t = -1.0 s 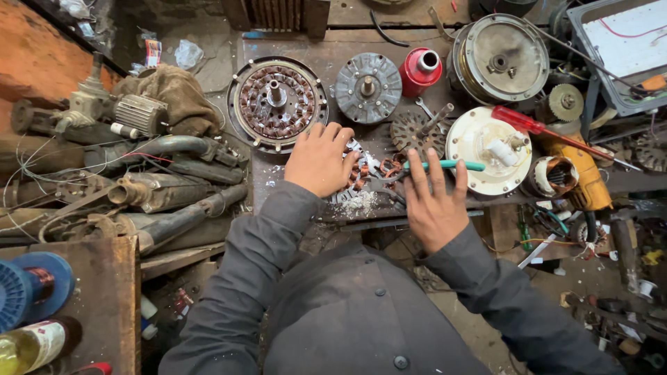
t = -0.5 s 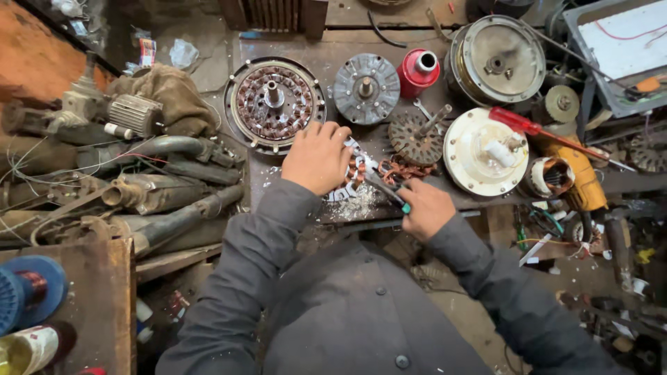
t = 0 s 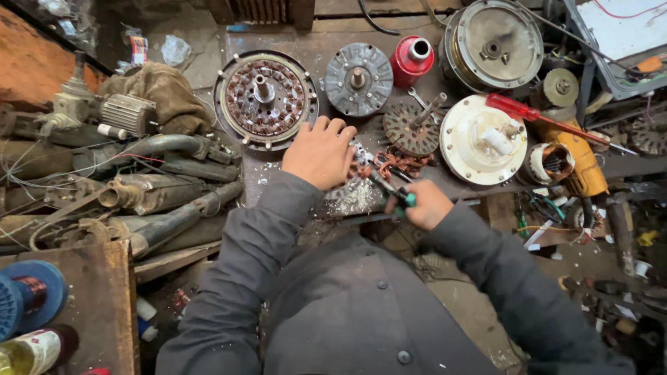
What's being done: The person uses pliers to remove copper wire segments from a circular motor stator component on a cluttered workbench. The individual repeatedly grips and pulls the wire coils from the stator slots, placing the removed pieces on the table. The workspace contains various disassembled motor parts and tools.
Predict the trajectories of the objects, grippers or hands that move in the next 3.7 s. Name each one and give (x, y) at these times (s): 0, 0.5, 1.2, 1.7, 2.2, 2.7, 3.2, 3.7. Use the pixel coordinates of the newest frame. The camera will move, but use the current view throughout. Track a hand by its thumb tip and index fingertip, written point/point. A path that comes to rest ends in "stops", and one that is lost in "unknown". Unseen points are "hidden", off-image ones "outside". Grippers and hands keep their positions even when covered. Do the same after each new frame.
green-handled pliers: (392, 191) (447, 178) (404, 188) (389, 212) (400, 187) (391, 198) (385, 205) (426, 216)
small stator with copper coils and white insulation: (343, 164) (341, 164) (342, 163) (343, 167) (348, 168) (350, 169) (356, 165) (357, 168)
left hand: (352, 154)/(348, 135) (342, 151)/(347, 130) (341, 156)/(345, 134) (344, 158)/(348, 137) (352, 155)/(356, 140) (354, 158)/(359, 143) (356, 154)/(361, 140) (358, 154)/(361, 136)
right hand: (405, 223)/(397, 203) (452, 193)/(454, 176) (408, 203)/(409, 184) (406, 229)/(393, 225) (407, 202)/(392, 183) (400, 218)/(393, 202) (390, 226)/(378, 220) (424, 230)/(412, 212)

